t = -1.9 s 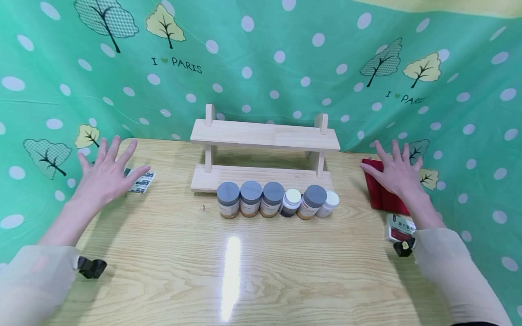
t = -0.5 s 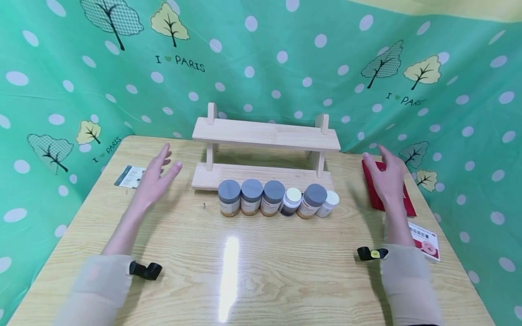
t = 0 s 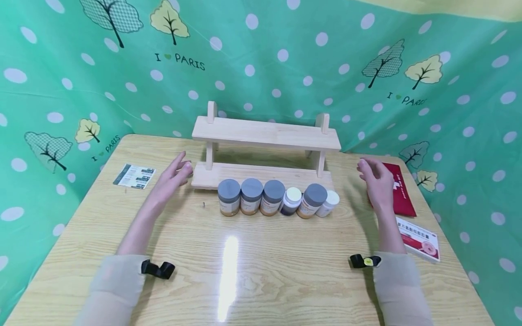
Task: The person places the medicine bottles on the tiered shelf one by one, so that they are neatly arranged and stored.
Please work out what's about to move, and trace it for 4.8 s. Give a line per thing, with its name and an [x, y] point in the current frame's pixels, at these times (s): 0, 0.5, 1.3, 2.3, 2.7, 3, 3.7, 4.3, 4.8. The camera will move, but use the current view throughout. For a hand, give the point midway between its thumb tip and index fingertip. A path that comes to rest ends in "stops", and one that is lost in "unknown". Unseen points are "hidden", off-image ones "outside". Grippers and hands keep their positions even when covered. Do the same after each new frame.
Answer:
small white medicine bottle: [329, 203] [329, 203] [329, 203] [329, 203] [329, 204] [329, 204] [331, 203] [340, 198] [350, 180]
left hand: [180, 156] [191, 161] [194, 168] stops
right hand: [362, 158] [357, 159] [339, 172] [329, 198] [327, 200] [327, 201] [330, 200] [343, 194] [352, 176]

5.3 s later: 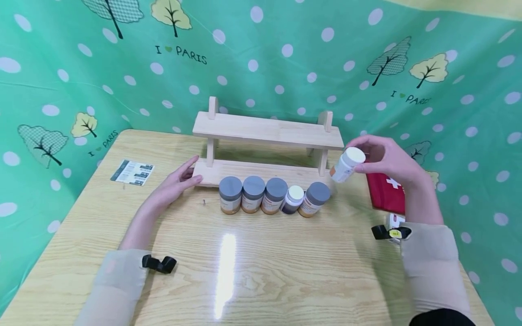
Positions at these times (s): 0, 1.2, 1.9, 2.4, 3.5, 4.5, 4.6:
small white medicine bottle: [347, 165] [303, 131] [273, 110] [252, 107] [233, 112] stops
right hand: [350, 159] [302, 122] [269, 101] [247, 96] [227, 102] stops

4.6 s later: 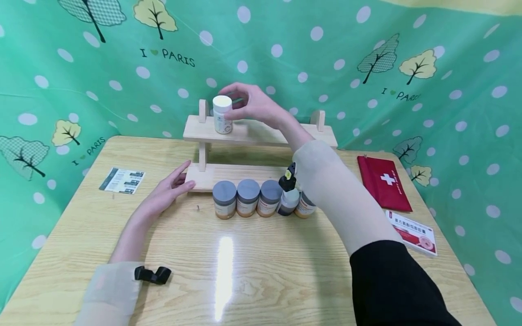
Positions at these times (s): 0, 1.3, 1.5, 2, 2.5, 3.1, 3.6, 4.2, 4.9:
right hand: [217, 104] [273, 119] [278, 124] [298, 137] [310, 158] [313, 176] [315, 185] [312, 193] [309, 198]

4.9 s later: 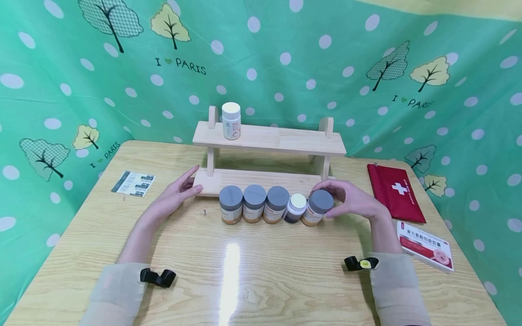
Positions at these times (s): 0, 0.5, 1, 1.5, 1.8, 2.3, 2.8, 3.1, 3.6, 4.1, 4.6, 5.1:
gray-capped bottle with orange and white label: [317, 207] [318, 207] [320, 206] [324, 202] [326, 198] [326, 185] [319, 165] [311, 153] [299, 130] [288, 115] [279, 115] [274, 117]
right hand: [317, 204] [317, 205] [321, 203] [325, 198] [328, 193] [329, 178] [320, 157] [312, 141] [298, 117] [286, 100] [276, 100] [271, 102]

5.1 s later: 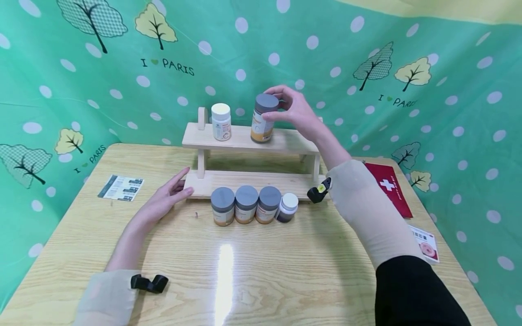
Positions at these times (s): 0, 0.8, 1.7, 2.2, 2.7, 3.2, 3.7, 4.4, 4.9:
right hand: [260, 103] [260, 106] [269, 105] [289, 112] [299, 131] [298, 156] [294, 171] [288, 191] [284, 201]

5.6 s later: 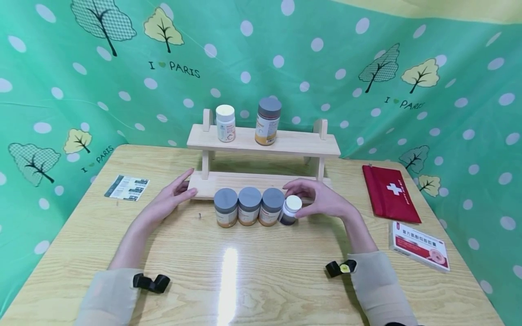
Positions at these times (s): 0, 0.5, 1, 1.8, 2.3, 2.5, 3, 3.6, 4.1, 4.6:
white bottle with dark blue label: [290, 210] [292, 210] [295, 207] [300, 198] [304, 192] [305, 188] [315, 176] [320, 155] [323, 140] [318, 129]
right hand: [286, 203] [287, 202] [292, 198] [299, 188] [303, 181] [305, 178] [315, 165] [320, 143] [323, 127] [318, 115]

